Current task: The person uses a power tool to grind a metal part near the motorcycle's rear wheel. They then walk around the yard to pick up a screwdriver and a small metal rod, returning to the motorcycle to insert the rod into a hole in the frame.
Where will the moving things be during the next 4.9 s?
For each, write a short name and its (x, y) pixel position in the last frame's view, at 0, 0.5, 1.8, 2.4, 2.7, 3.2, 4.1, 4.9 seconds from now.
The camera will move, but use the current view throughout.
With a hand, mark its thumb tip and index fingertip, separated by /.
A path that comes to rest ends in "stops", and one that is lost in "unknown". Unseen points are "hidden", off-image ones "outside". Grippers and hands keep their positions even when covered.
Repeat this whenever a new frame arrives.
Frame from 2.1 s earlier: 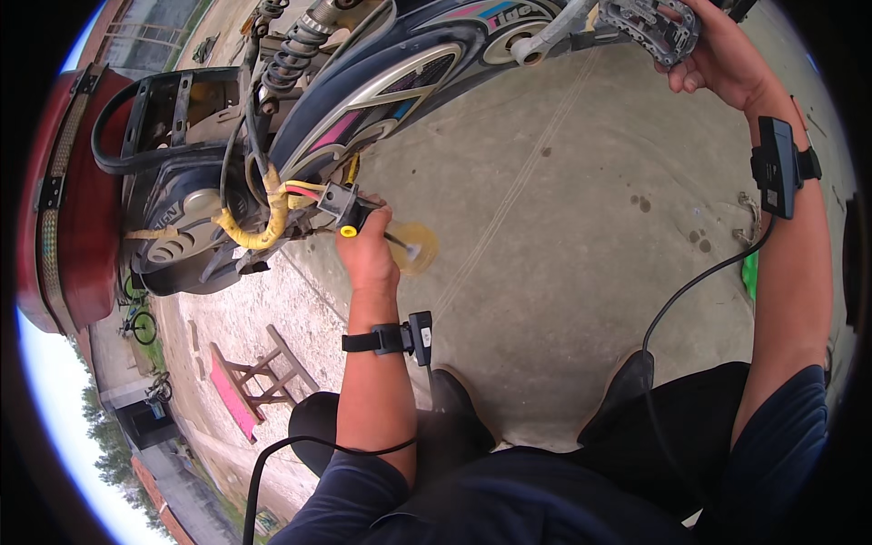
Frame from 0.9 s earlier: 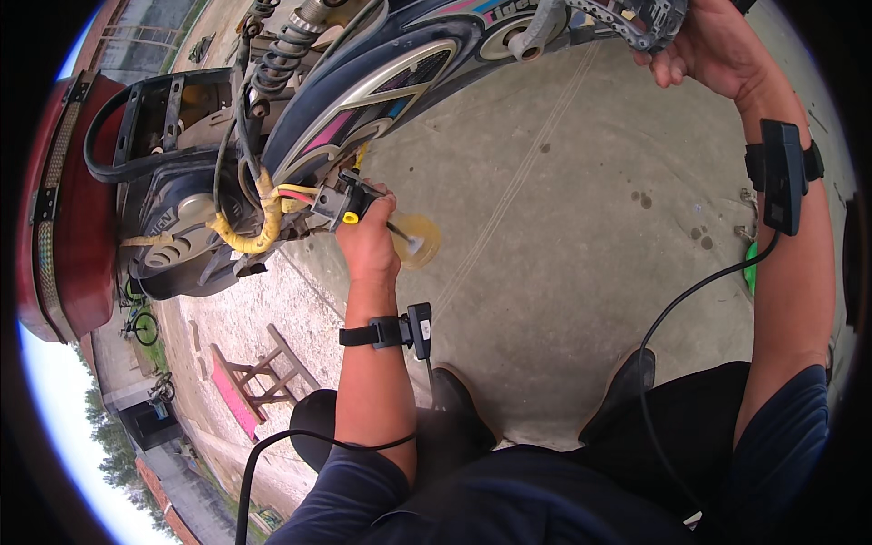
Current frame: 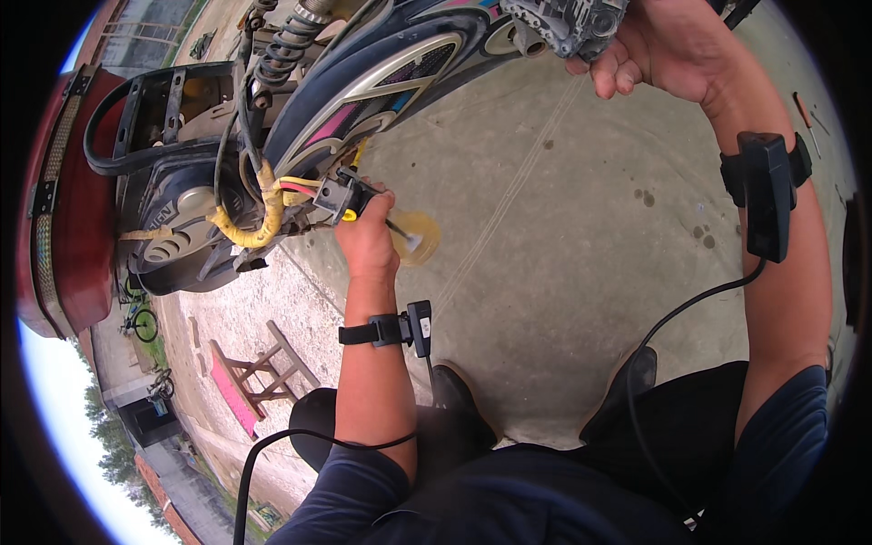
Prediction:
grey pedal on metal crank arm: (575, 22) (492, 48) (437, 107) (429, 113) (447, 139) (497, 146) (548, 131) (615, 100)
right hand: outside outside/(478, 71) (419, 85)/(435, 136) (416, 89)/(433, 138) (431, 140)/(454, 168) (485, 153)/(508, 162) (540, 138)/(565, 139) (610, 100)/(632, 94)

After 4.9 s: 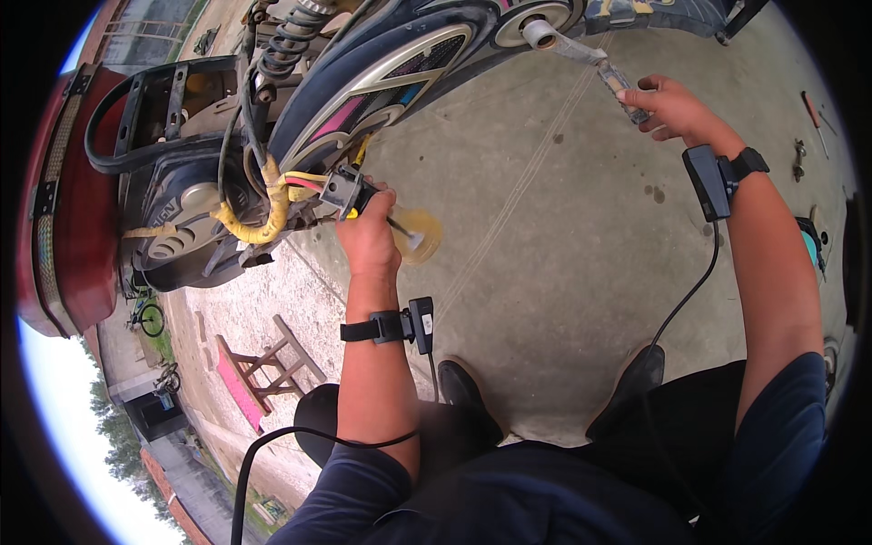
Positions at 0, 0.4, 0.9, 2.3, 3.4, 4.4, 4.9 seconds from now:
grey pedal on metal crank arm: (624, 94) (649, 72) (673, 39) (505, 36) (452, 81) (484, 137) (519, 137)
left hand: (389, 191)/(372, 177) (384, 193)/(369, 179) (382, 194)/(368, 180) (375, 195)/(367, 188) (371, 202)/(365, 189) (374, 201)/(364, 188) (379, 201)/(369, 189)
right hand: (620, 94)/(641, 89) (652, 65)/(658, 72) (685, 15)/(670, 43) outside/(484, 41) (436, 59)/(449, 114) (462, 150)/(493, 167) (507, 148)/(532, 148)

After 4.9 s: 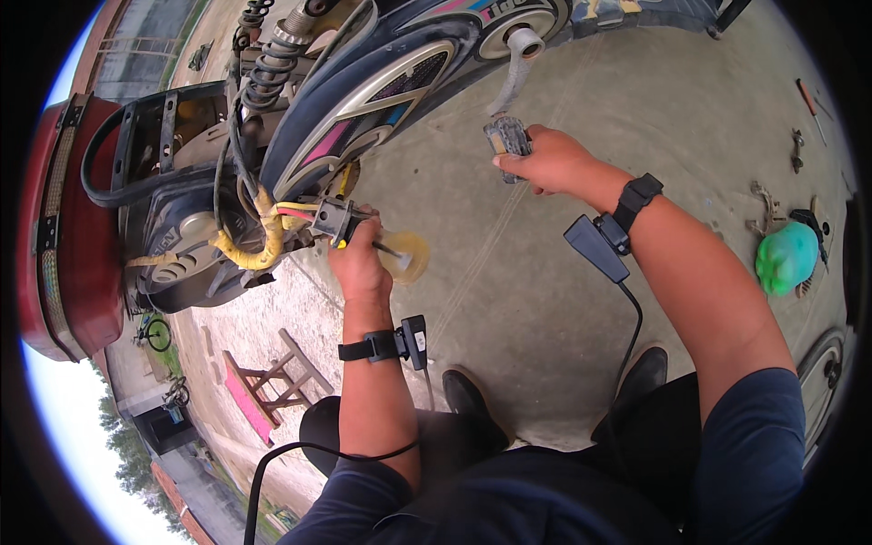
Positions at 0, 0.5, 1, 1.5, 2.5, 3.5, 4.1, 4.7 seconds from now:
grey pedal on metal crank arm: (510, 147) (547, 132) (574, 119) (608, 98) (662, 24) (475, 51) (482, 58) (499, 78)
translucent yellow pump oil can: (401, 253) (400, 253) (402, 254) (400, 252) (398, 253) (400, 252) (422, 243) (419, 241)
left hand: (373, 219)/(364, 206) (373, 216)/(363, 205) (374, 216)/(359, 203) (372, 217)/(357, 203) (369, 217)/(358, 206) (376, 213)/(360, 200) (397, 195)/(383, 181) (395, 194)/(380, 184)
right hand: (497, 160)/(524, 157) (538, 146)/(565, 136) (568, 131)/(593, 120) (603, 105)/(626, 90) outside/(656, 22) outside/(457, 66) outside/(462, 64) outside/(459, 47)

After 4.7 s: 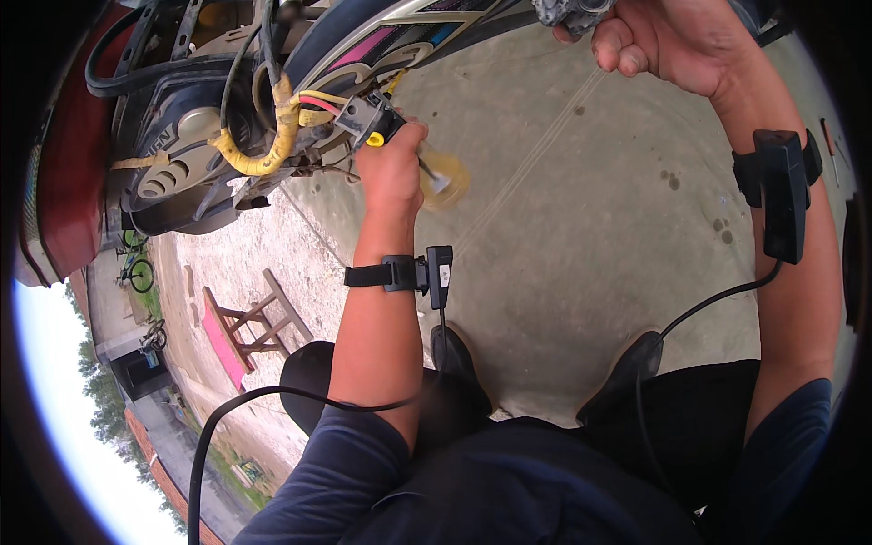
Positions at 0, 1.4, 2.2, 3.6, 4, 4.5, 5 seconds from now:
grey pedal on metal crank arm: (572, 11) (513, 22) (481, 43) (617, 88) (621, 86) stops
translucent yellow pump oil can: (437, 177) (416, 188) (413, 189) (413, 188) (416, 186) (420, 184) (413, 188)
left hand: (420, 124)/(405, 112) (396, 144)/(381, 131) (391, 146)/(381, 134) (392, 143)/(377, 129) (396, 141)/(381, 125) (402, 138)/(388, 123) (392, 144)/(377, 129)
right hand: outside outside/(496, 38) (466, 24)/(476, 77) (609, 91)/(632, 99) (615, 90)/(637, 101) stops

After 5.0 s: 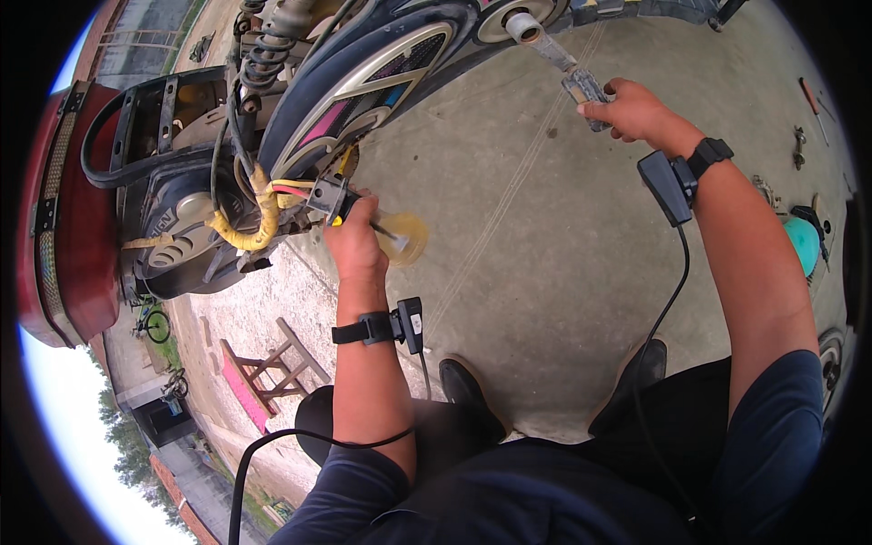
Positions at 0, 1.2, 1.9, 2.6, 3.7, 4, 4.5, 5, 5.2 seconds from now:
grey pedal on metal crank arm: (587, 99) (649, 56) (652, 41) (653, 43) (656, 37) (656, 34) stops
left hand: (372, 199)/(358, 185) (371, 200)/(357, 188) (383, 189)/(367, 173) (383, 186)/(369, 172) (369, 199)/(356, 187) stops
right hand: (580, 107)/(605, 110) (648, 45)/(657, 51) (658, 26)/(651, 35) (655, 23)/(648, 31) (661, 14)/(654, 36) (666, 11)/(658, 36) (671, 7)/(661, 32) stops

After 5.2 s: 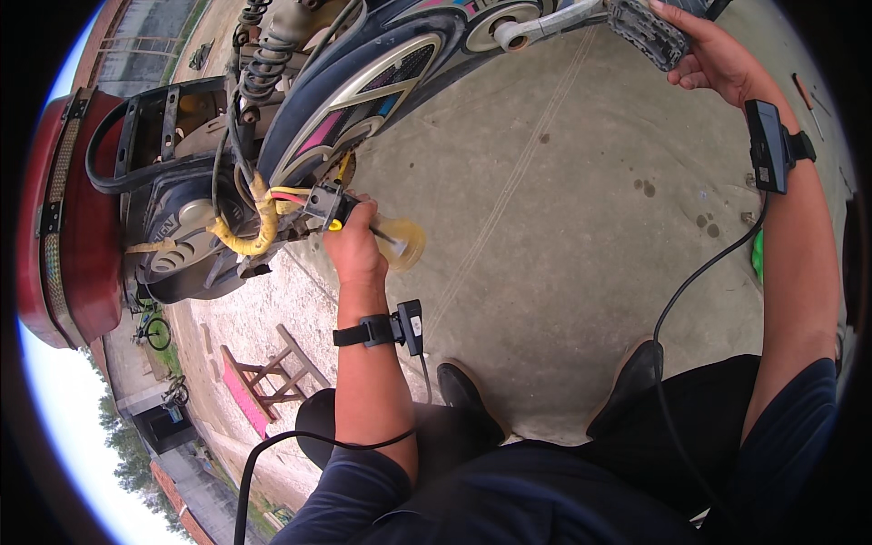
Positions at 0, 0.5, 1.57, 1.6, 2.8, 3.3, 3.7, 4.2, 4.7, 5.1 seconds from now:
grey pedal on metal crank arm: (649, 33) (647, 32) (647, 33) (647, 33) (646, 34) (648, 33) (647, 28) (649, 21) (640, 10) (623, 8)
right hand: (658, 8)/(650, 32) (658, 9)/(648, 32) (659, 8)/(647, 33) (659, 8)/(647, 33) (659, 9)/(648, 33) (660, 10)/(647, 34) outside/(648, 27) outside/(646, 17) outside outside

